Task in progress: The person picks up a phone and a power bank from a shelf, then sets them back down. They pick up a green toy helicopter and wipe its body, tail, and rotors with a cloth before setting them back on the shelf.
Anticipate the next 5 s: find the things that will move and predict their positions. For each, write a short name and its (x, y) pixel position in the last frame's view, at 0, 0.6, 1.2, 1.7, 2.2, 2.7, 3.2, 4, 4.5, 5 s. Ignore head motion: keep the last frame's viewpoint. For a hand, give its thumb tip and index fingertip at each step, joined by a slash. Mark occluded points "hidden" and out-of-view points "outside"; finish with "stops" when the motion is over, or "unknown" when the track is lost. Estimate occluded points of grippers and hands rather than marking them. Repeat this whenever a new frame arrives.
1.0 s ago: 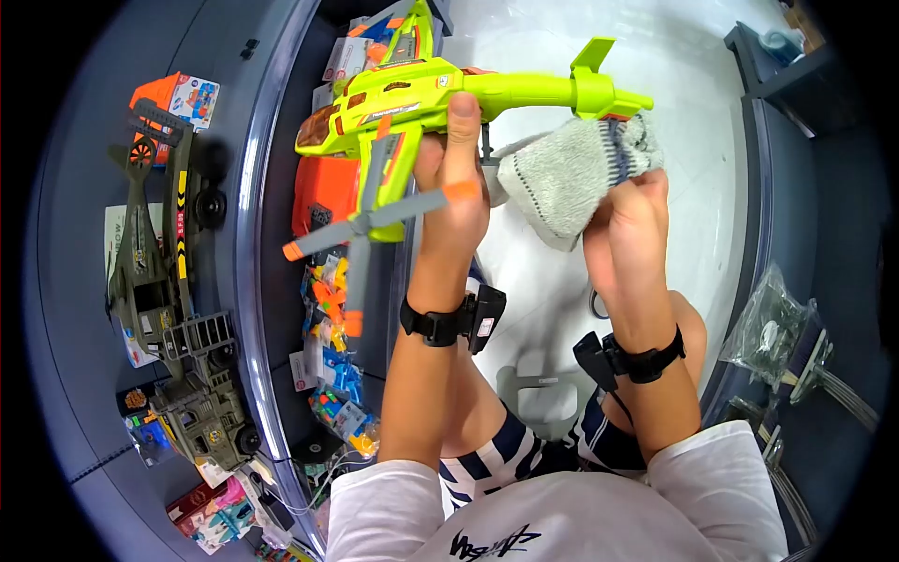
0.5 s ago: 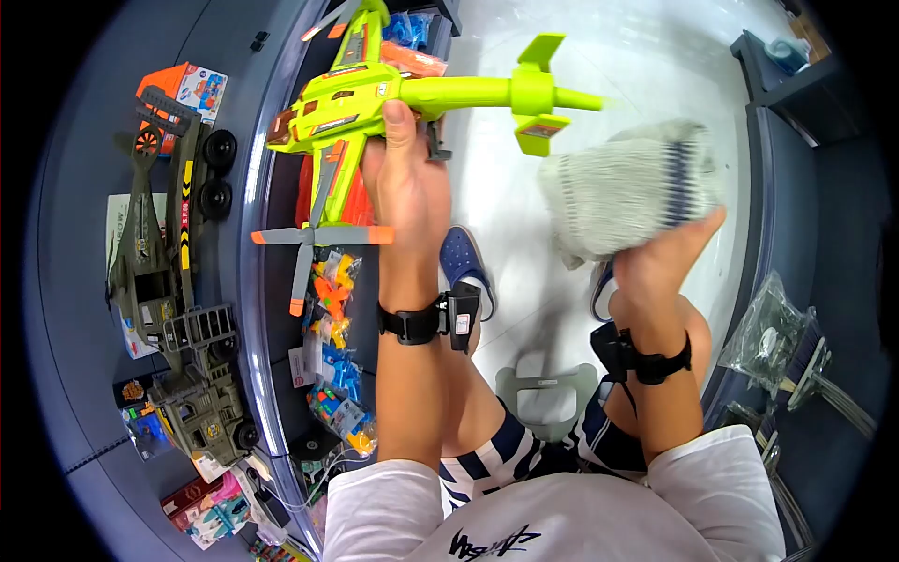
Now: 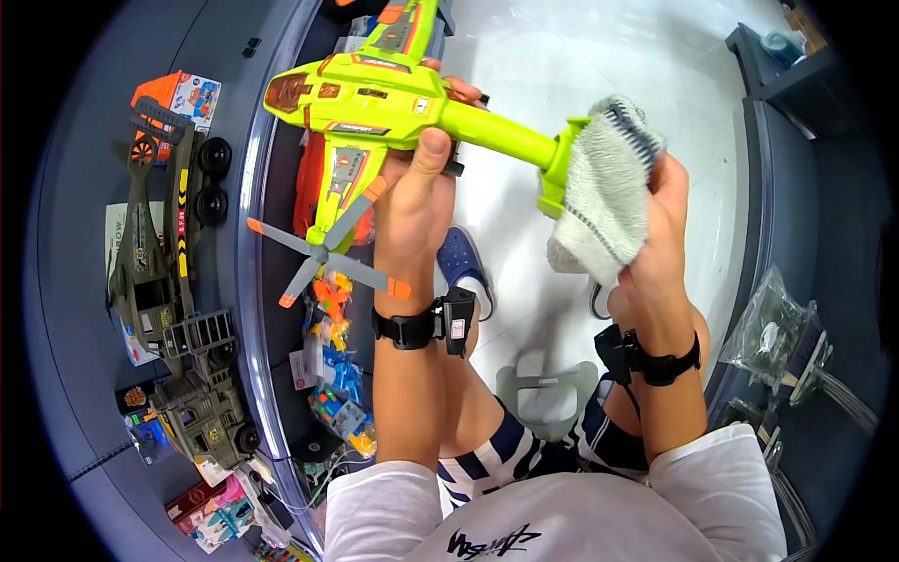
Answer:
lime green toy helicopter: (407, 110) (421, 103) (402, 104) (379, 117) (420, 118) (455, 102) (418, 98) (556, 109) (474, 84) (343, 107)
gray cloth with dark stripe: (607, 190) (604, 181) (591, 186) (565, 200) (581, 194) (609, 181) (724, 172) (592, 188) (572, 179) (654, 164)
left hand: (441, 127)/(429, 63) (445, 114)/(430, 58) (422, 117)/(416, 59) (385, 146)/(393, 64) (482, 149)/(440, 60) (504, 123)/(485, 69) (442, 90)/(413, 77) (562, 136)/(552, 102) (466, 100)/(469, 86) (339, 97)/(376, 82)
right hand: (615, 151)/(593, 128) (615, 156)/(611, 161) (600, 147)/(574, 141) (553, 197)/(545, 140) (590, 188)/(586, 126) (602, 144)/(600, 133) (739, 197)/(742, 147) (554, 201)/(553, 171) (566, 183)/(566, 154) (719, 143)/(705, 117)

